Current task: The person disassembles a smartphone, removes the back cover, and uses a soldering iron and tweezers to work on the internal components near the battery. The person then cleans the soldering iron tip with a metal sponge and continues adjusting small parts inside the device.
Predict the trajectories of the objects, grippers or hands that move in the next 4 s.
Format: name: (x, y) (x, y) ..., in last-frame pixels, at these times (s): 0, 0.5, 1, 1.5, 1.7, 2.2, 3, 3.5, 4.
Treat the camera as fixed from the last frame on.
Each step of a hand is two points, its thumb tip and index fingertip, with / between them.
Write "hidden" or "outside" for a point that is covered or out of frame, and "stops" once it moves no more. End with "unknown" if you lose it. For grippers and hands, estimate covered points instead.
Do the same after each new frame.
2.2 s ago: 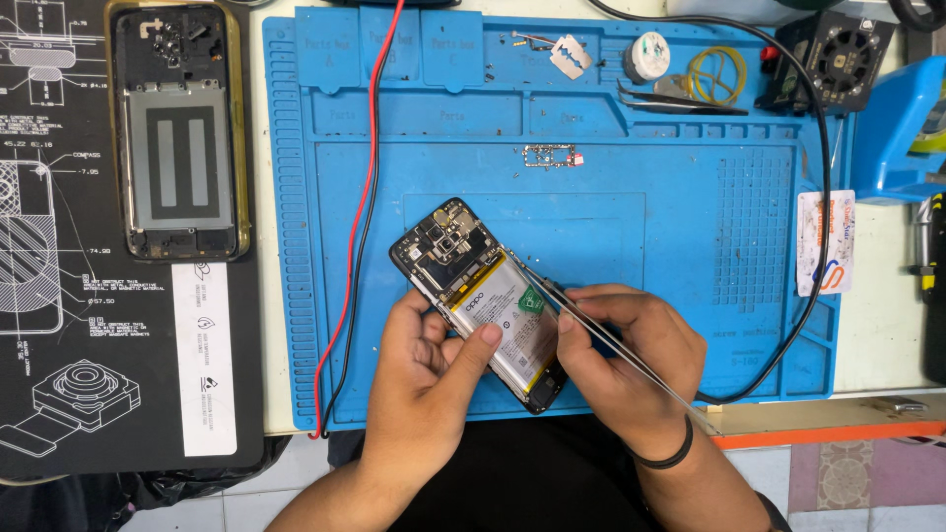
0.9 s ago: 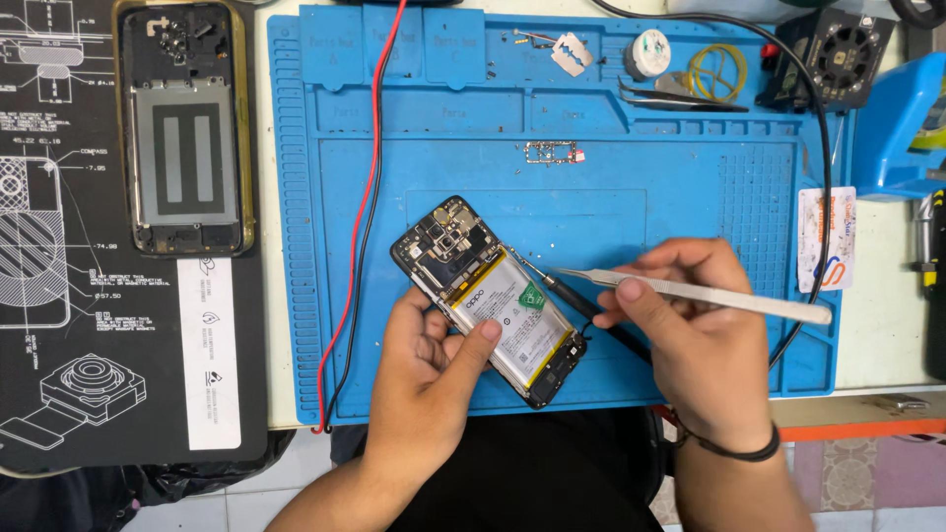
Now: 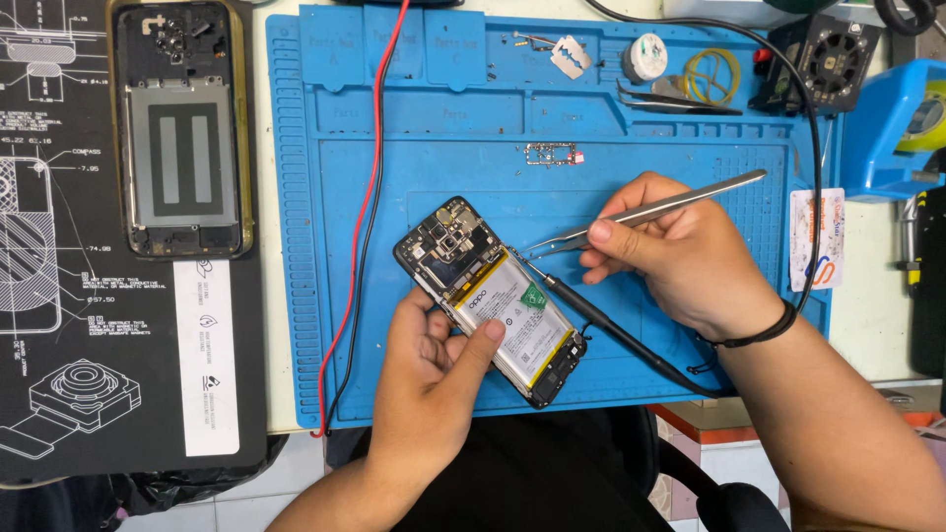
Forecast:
opened smartphone with exposed battery: (491, 301) (491, 303) (491, 301) (466, 311) (439, 315) (438, 306) stops
long silver tweezers: (647, 211) (648, 208) (647, 209) (762, 232) (908, 266) (593, 28) (646, 383) (640, 415) (661, 424)
small round jar of grey paste: (641, 64) (641, 64) (641, 64) (641, 64) (641, 64) (623, 208) (596, 420) (587, 421) (583, 396)
white round jar lid: (647, 55) (647, 55) (647, 55) (647, 55) (647, 55) (634, 196) (613, 416) (606, 422) (603, 404)
left hand: (494, 328)/(469, 277) (494, 327)/(472, 278) (495, 326)/(470, 276) (455, 334)/(432, 280) (413, 359)/(385, 285) (399, 387)/(339, 308) (590, 452)/(584, 385) (572, 445)/(571, 380) (558, 404)/(570, 366)
right hand: (600, 226)/(604, 223) (601, 222)/(604, 221) (602, 225)/(607, 223) (702, 239)/(703, 241) (822, 247)/(810, 261) (581, 47)/(616, 28) (594, 433)/(601, 410) (577, 443)/(591, 407) (578, 427)/(598, 368)

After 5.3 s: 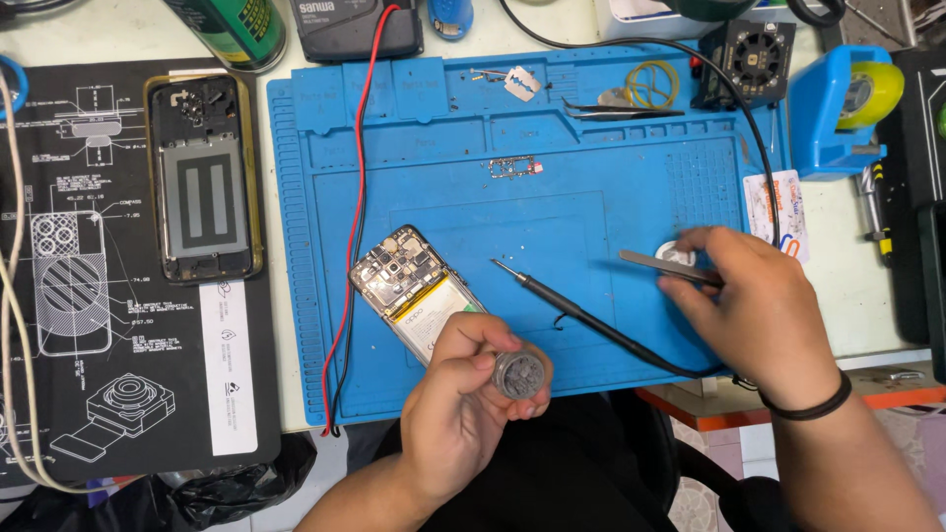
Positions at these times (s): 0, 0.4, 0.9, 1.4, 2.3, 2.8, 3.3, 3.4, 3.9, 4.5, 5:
long silver tweezers: (683, 270) (834, 336) (750, 400) (748, 424) (752, 433) (754, 448) (753, 441) (752, 431) (752, 421) (780, 350) (835, 296)
small round jar of grey paste: (519, 374) (518, 382) (535, 391) (546, 397) (549, 398) (553, 402) (554, 397) (554, 396) (552, 394) (545, 374) (433, 203)
left hand: (477, 359)/(508, 343) (476, 368)/(502, 352) (491, 372)/(524, 357) (504, 382)/(536, 366) (508, 386)/(539, 368) (512, 392)/(543, 375) (513, 392)/(543, 372) (512, 390)/(543, 371) (512, 385)/(543, 368) (532, 392)/(520, 356) (448, 224)/(425, 187)
right hand: (660, 280)/(681, 240) (840, 325)/(817, 315) (718, 401)/(720, 371) (673, 420)/(693, 390) (679, 418)/(699, 393) (674, 424)/(678, 446) (689, 428)/(702, 400) (694, 424)/(705, 400) (688, 418)/(691, 397) (731, 365)/(718, 366) (811, 298)/(789, 304)

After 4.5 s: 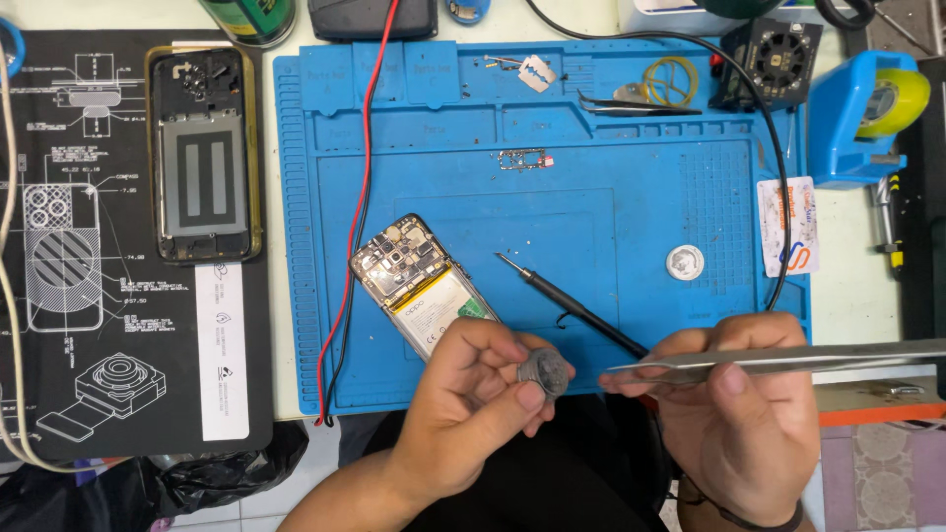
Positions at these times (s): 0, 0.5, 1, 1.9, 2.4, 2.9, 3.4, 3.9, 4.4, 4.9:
opened smartphone with exposed battery: (430, 299) (430, 299) (430, 299) (468, 300) (486, 304) (495, 299) stops
long silver tweezers: (783, 359) (841, 307) (818, 300) (647, 342) (743, 224) (652, 211) (651, 219) stops
small round jar of grey paste: (544, 372) (439, 194) (410, 165) (423, 174) stops
left hand: (530, 390)/(519, 353) (452, 215)/(430, 176) (424, 190)/(406, 110) (473, 340)/(421, 309) (512, 335)/(488, 309) (522, 332)/(499, 305) stops
right hand: (733, 372)/(719, 372) (816, 307)/(793, 313) (788, 298)/(774, 303) (629, 349)/(617, 329) (718, 232)/(699, 220) (618, 227)/(616, 216) (613, 238)/(612, 226) (609, 241)/(608, 231) stops

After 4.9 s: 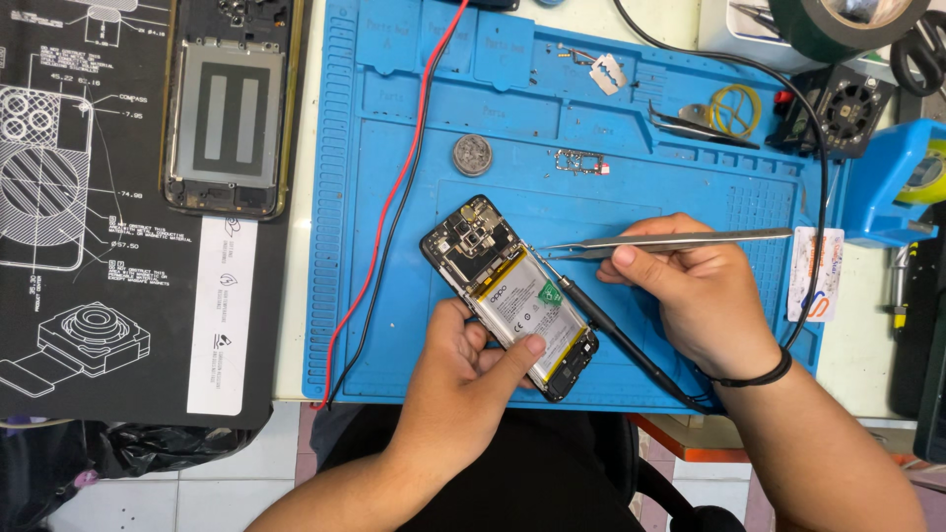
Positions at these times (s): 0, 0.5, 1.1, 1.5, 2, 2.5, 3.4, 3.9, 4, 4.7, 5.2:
opened smartphone with exposed battery: (510, 297) (554, 289) (522, 293) stops
long silver tweezers: (667, 239) (681, 225) (689, 218) (674, 217) stops
left hand: (532, 339)/(510, 305) (571, 322)/(543, 292) (540, 332)/(519, 302) stops
right hand: (623, 252)/(620, 245) (668, 239)/(669, 235) (662, 232)/(656, 212) (643, 232)/(647, 213) (637, 230)/(639, 214) stops

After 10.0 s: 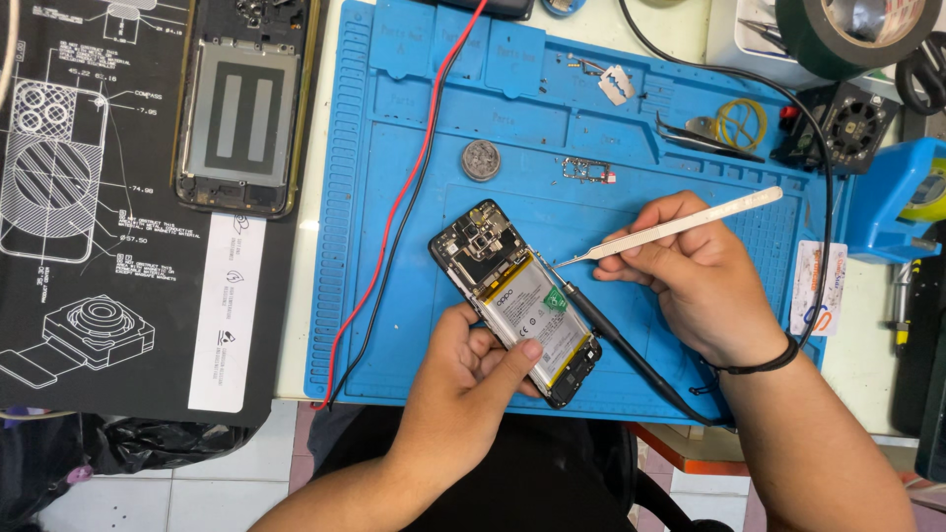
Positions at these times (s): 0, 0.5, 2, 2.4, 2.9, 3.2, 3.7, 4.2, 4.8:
opened smartphone with exposed battery: (514, 304) (515, 304) (454, 308) stops
long silver tweezers: (670, 228) (670, 227) (661, 334) stops
small round jar of grey paste: (479, 161) (479, 161) (479, 161) (479, 161) (479, 161) (470, 170) (462, 436) (497, 400) (505, 423)
white round jar lid: hidden hidden (684, 284) (612, 219) (487, 148) (482, 156) (477, 400) (502, 380) (507, 389)
left hand: (531, 344)/(516, 319) (532, 345)/(517, 320) (360, 415)/(357, 338) (364, 416)/(369, 349) (382, 422)/(393, 366) (378, 393)/(386, 339) (444, 387)/(468, 343) (473, 399)/(486, 350) (476, 401)/(485, 350)
right hand: (635, 242)/(640, 228) (635, 242)/(640, 227) (682, 310)/(692, 255) (622, 249)/(623, 209) (501, 168)/(487, 143) (484, 182)/(477, 148) (492, 437)/(465, 401) (516, 468)/(539, 380) (529, 438)/(515, 383)

